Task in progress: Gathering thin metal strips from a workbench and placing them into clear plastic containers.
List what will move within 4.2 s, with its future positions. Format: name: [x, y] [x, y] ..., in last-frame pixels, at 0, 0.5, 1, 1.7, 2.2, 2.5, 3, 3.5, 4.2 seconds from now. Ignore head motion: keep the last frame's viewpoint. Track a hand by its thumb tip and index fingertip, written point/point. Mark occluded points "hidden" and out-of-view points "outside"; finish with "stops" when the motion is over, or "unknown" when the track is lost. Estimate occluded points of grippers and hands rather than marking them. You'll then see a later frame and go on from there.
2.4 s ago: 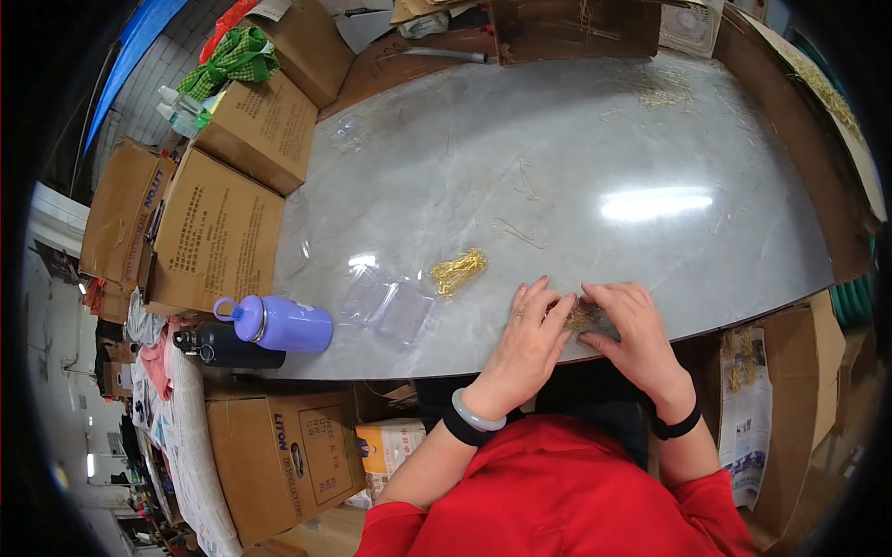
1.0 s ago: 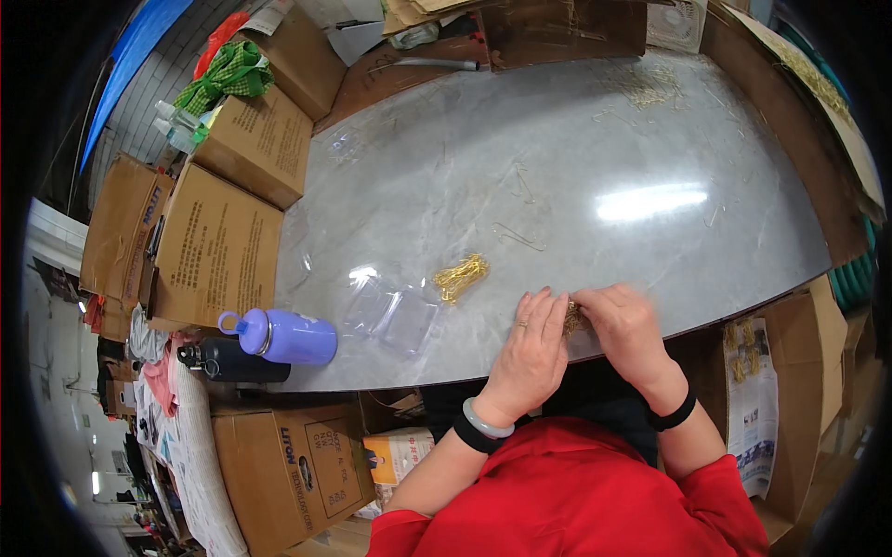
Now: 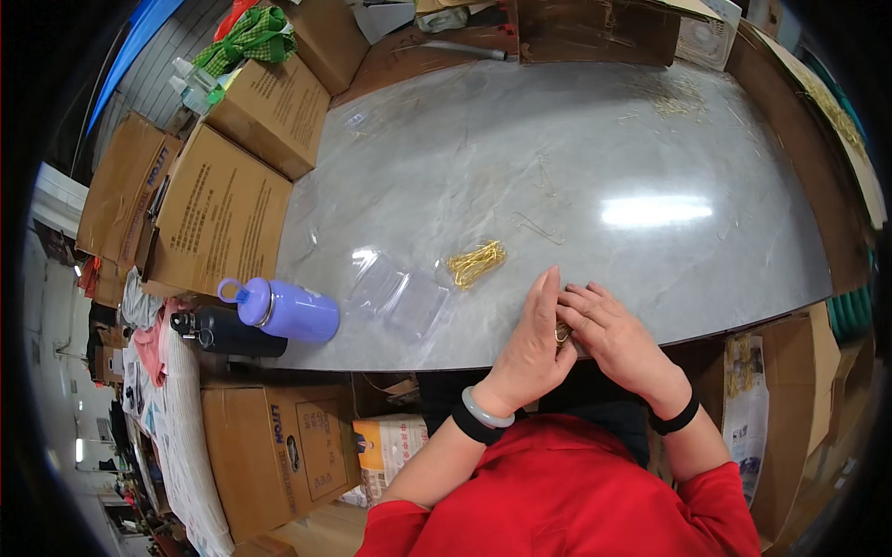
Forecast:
small bundle of gold metal strips: [563, 331] [553, 323] [568, 306] [547, 312] [581, 312] [577, 319] [562, 318] [558, 321] [551, 319]
left hand: [567, 336]/[552, 267] [543, 344]/[532, 294] [536, 346]/[530, 320] [537, 329]/[533, 290] [565, 335]/[567, 298] [562, 335]/[565, 303] [553, 334]/[555, 301] [553, 336]/[552, 300] [546, 332]/[548, 290]
right hand: [581, 338]/[560, 305] [576, 331]/[567, 307] [586, 313]/[585, 291] [569, 333]/[562, 296] [604, 334]/[608, 301] [603, 326]/[596, 305] [581, 330]/[575, 291] [568, 327]/[567, 303] [567, 323]/[562, 304]

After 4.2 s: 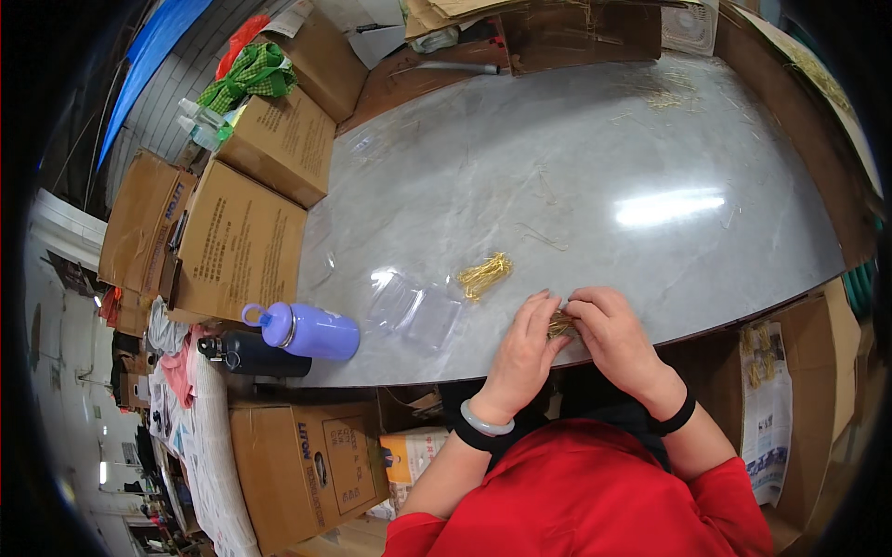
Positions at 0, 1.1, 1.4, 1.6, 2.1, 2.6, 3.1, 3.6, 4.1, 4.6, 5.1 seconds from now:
small bundle of gold metal strips: [560, 324] [545, 315] [553, 328] [557, 324] [548, 326] [546, 322] [548, 325] [556, 317] [570, 304] [550, 385] hidden
clear plastic container of gold strips: [484, 274] [484, 274] [484, 274] [484, 274] [484, 274] [484, 274] [486, 273] [490, 311] [551, 414] [543, 394] [540, 336]
left hand: [557, 338]/[555, 296] [544, 339]/[541, 326] [554, 348]/[543, 302] [554, 349]/[548, 297] [548, 342]/[547, 299] [530, 331]/[526, 304] [471, 289]/[468, 296] [468, 322]/[468, 324] [532, 412]/[539, 384] [541, 396]/[548, 370] [532, 345]/[523, 310]
right hand: [577, 327]/[570, 309] [581, 333]/[561, 302] [583, 335]/[562, 306] [583, 340]/[562, 313] [572, 340]/[556, 302] [579, 338]/[560, 309] [584, 336]/[565, 312] [586, 326]/[572, 303] [596, 311]/[582, 292] [579, 397]/[558, 374] [572, 341]/[547, 321]

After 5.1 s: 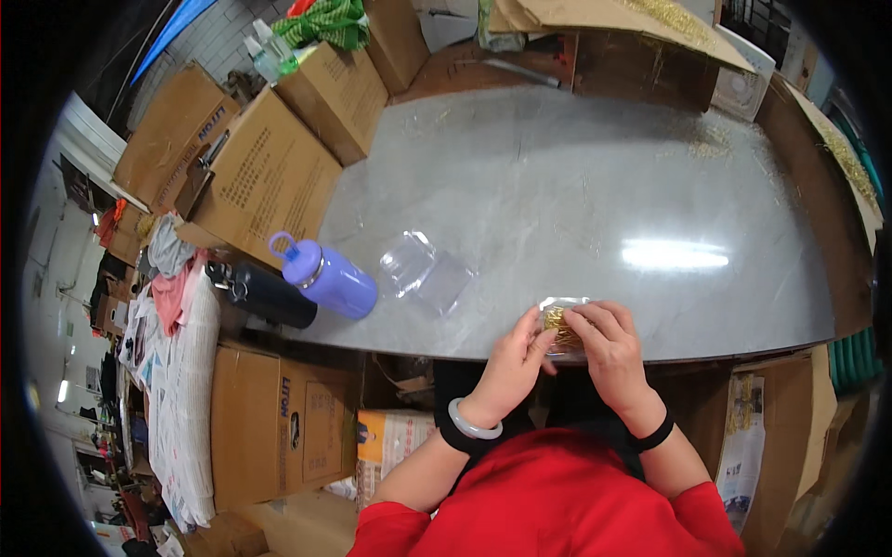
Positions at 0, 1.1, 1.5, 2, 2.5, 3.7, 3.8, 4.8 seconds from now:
left hand: [549, 337]/[544, 303] [568, 341]/[560, 301] stops
right hand: [586, 341]/[571, 316] [600, 317]/[607, 312] [608, 316]/[615, 319] [611, 315]/[619, 321] [592, 300]/[595, 298] [601, 308]/[602, 304] [606, 314]/[607, 309] [595, 311]/[598, 309]

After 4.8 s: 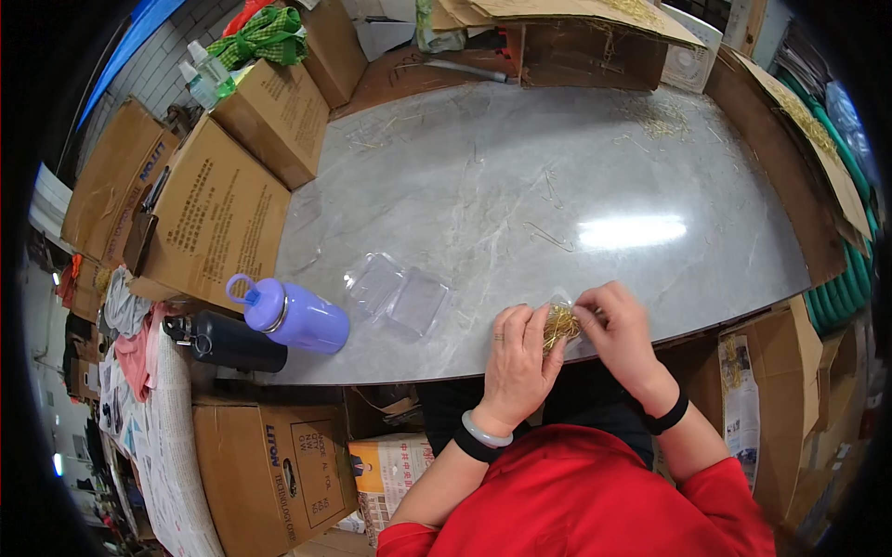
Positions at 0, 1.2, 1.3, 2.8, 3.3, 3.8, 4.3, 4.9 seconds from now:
clear plastic container of gold strips: [559, 324] [546, 327] [546, 327] [559, 310] [558, 312] [558, 311] [552, 311] [542, 295]
left hand: [559, 341]/[544, 305] [546, 337]/[535, 308] [545, 336]/[534, 308] [520, 342]/[515, 297] [551, 334]/[534, 292] [554, 335]/[541, 295] [549, 332]/[528, 289] [547, 314]/[519, 274]
right hand: [578, 307]/[580, 304] [561, 322]/[567, 315] [560, 323]/[565, 316] [553, 335]/[562, 288] [555, 339]/[559, 281] [571, 348]/[570, 278] [561, 323]/[567, 271] [564, 279]/[560, 258]

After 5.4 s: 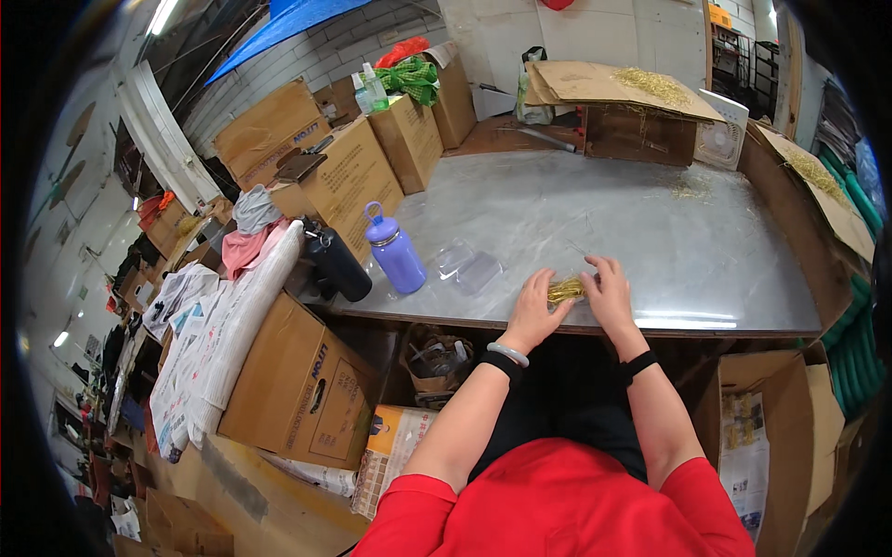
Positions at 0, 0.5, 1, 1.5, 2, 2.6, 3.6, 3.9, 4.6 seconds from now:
left hand: [571, 302]/[553, 273] [572, 306]/[548, 270] [573, 320]/[545, 272] [577, 319]/[551, 272] [574, 313]/[560, 282] [544, 294]/[537, 266] [567, 307]/[558, 279] [572, 310]/[568, 279] [553, 321]/[561, 287]
right hand: [583, 275]/[585, 264] [563, 286]/[564, 281] [560, 309]/[562, 289] [578, 283]/[573, 273] [580, 285]/[578, 269] [561, 311]/[575, 280] [585, 305]/[579, 280] [580, 313]/[581, 275] [575, 272]/[561, 246]

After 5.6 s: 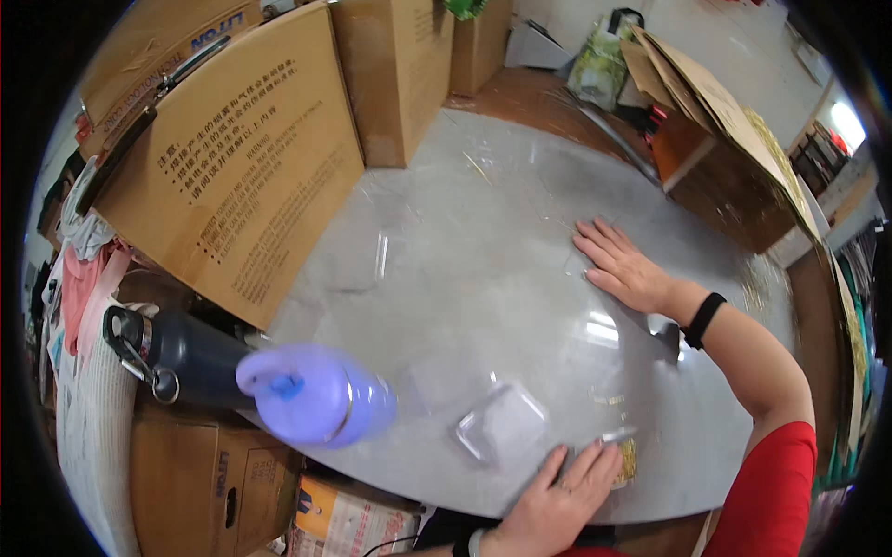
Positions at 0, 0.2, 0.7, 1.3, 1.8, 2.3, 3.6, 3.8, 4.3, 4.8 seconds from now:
clear plastic container of gold strips: [617, 458] [617, 451] [606, 449] [593, 459] [598, 451] [604, 448] [583, 454] [594, 459] [609, 459] [741, 455]
loose thin metal strips: hidden [628, 317] [665, 395] [689, 410] stops
left hand: [594, 499]/[619, 455] [586, 487]/[610, 447] [584, 473]/[600, 432] [572, 480]/[590, 440] [577, 481]/[594, 439] [594, 479]/[600, 436] [565, 490]/[561, 411] [579, 485]/[596, 431] [580, 495]/[585, 425] [562, 487]/[572, 425]
right hand: [591, 275]/[576, 239] [633, 356]/[617, 316] [637, 467]/[633, 432] [574, 510]/[612, 460] [604, 487]/[627, 458] [617, 472]/[624, 445] [586, 475]/[603, 437] [591, 477]/[604, 440] [615, 480]/[631, 444] [731, 473]/[755, 452]

